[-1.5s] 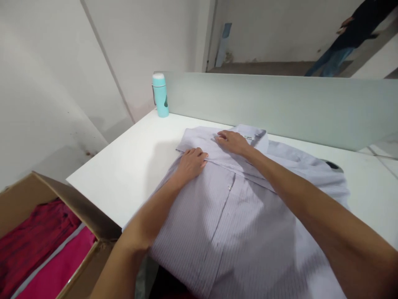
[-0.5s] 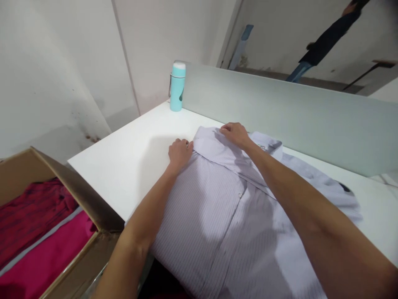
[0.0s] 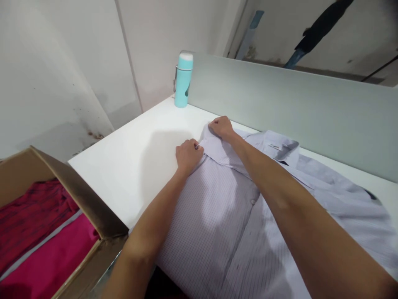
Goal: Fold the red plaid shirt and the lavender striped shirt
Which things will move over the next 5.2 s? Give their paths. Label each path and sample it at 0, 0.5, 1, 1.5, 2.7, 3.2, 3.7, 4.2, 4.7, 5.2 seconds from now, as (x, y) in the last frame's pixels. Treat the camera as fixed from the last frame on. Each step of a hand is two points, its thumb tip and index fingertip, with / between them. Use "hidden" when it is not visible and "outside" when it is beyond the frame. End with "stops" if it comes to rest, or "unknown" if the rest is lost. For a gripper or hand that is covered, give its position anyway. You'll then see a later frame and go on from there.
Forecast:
lavender striped shirt: (252, 218) (256, 220) (254, 234) (237, 217) (258, 235) (253, 232) (246, 220) (241, 217) (244, 219) (249, 221)
left hand: (197, 148)/(198, 150) (197, 145)/(198, 150) (189, 138)/(193, 138) unknown
right hand: (210, 126)/(209, 127) (219, 122)/(216, 123) (332, 149)/(323, 147) (375, 205)/(380, 212) (369, 181)/outside unknown

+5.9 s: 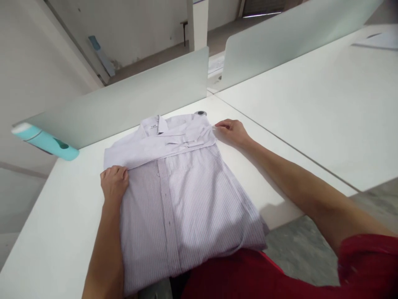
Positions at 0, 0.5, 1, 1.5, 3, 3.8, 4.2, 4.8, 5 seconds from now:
left hand: (125, 168)/(127, 170) (136, 167)/(138, 166) (146, 167)/(150, 160) (139, 168)/(143, 166) (139, 165)/(131, 170) (132, 169)/(131, 165) (132, 168)/(129, 164) unknown
right hand: (221, 129)/(216, 130) (209, 131)/(206, 127) (194, 127)/(195, 127) (189, 115)/(193, 114) (201, 127)/(200, 126) (187, 133)/(185, 128) (185, 137)/(183, 127) (195, 150)/(193, 137) (217, 152)/(213, 138)

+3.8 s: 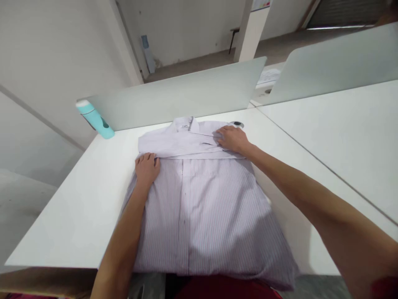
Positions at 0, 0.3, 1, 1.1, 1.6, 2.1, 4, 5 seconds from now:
lavender striped shirt: (193, 189) (198, 188) (199, 190) (199, 190) (199, 190) (199, 190) (199, 190) (198, 197)
right hand: (218, 138)/(216, 133) (216, 142)/(215, 132) (225, 157)/(224, 144) (251, 165)/(248, 150) (238, 152)/(236, 141) (217, 150)/(216, 140) outside (332, 287)/(327, 285)

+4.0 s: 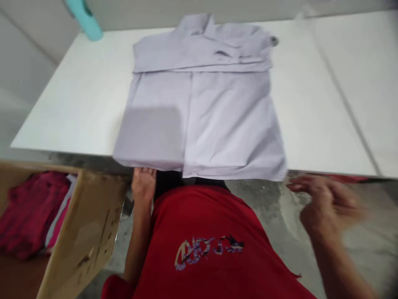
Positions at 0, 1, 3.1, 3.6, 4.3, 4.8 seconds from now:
lavender striped shirt: (200, 104) (195, 112) (193, 111) (198, 109) (199, 112) (198, 113)
left hand: (135, 165)/(144, 162) (116, 165)/(120, 153) (120, 160)/(122, 151) (126, 164)/(115, 161) (191, 109)/(187, 114) (192, 95)/(184, 99)
right hand: (312, 177)/(298, 182) (287, 167)/(281, 172) (288, 137)/(288, 138) (272, 122)/(277, 124) (270, 112)/(271, 118) (270, 108)/(270, 115)

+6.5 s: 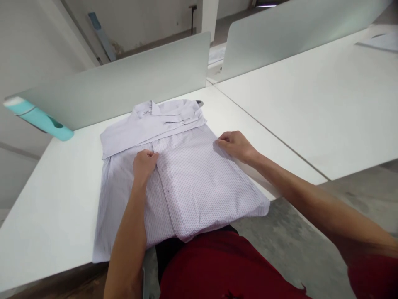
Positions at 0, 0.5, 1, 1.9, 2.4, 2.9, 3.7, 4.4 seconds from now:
left hand: (156, 155)/(156, 159) (156, 155)/(156, 160) (154, 157)/(154, 158) (101, 188)/(101, 195) (104, 187)/(103, 193) (101, 190)/(100, 194) (133, 222)/(131, 222) (180, 209)/(174, 212)
right hand: (218, 143)/(217, 146) (212, 148)/(221, 148) (220, 160)/(226, 160) (211, 154)/(222, 154) (221, 153)/(224, 154) (221, 154)/(225, 154) (182, 151)/(183, 153) (162, 154)/(159, 153)

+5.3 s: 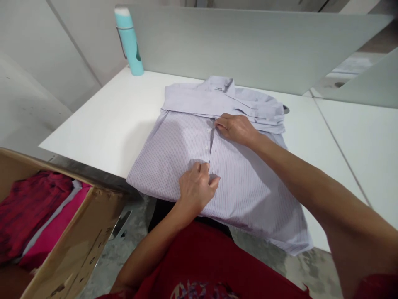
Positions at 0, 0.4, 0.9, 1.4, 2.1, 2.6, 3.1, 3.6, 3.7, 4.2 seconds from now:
left hand: (215, 177)/(208, 169) (220, 152)/(211, 147) (212, 151)/(209, 159) (206, 152)/(205, 158) (201, 153)/(201, 154) (202, 154)/(202, 157) (202, 155)/(203, 157) (195, 155)/(194, 161) (187, 156)/(188, 160) (193, 181)/(190, 166)
right hand: (218, 125)/(215, 127) (219, 125)/(216, 126) (217, 123)/(214, 124) (211, 128)/(209, 129) (212, 132)/(206, 129) (209, 123)/(214, 126) (208, 119)/(214, 118) (214, 129)/(210, 128) (213, 140)/(208, 134) (213, 159)/(206, 146)

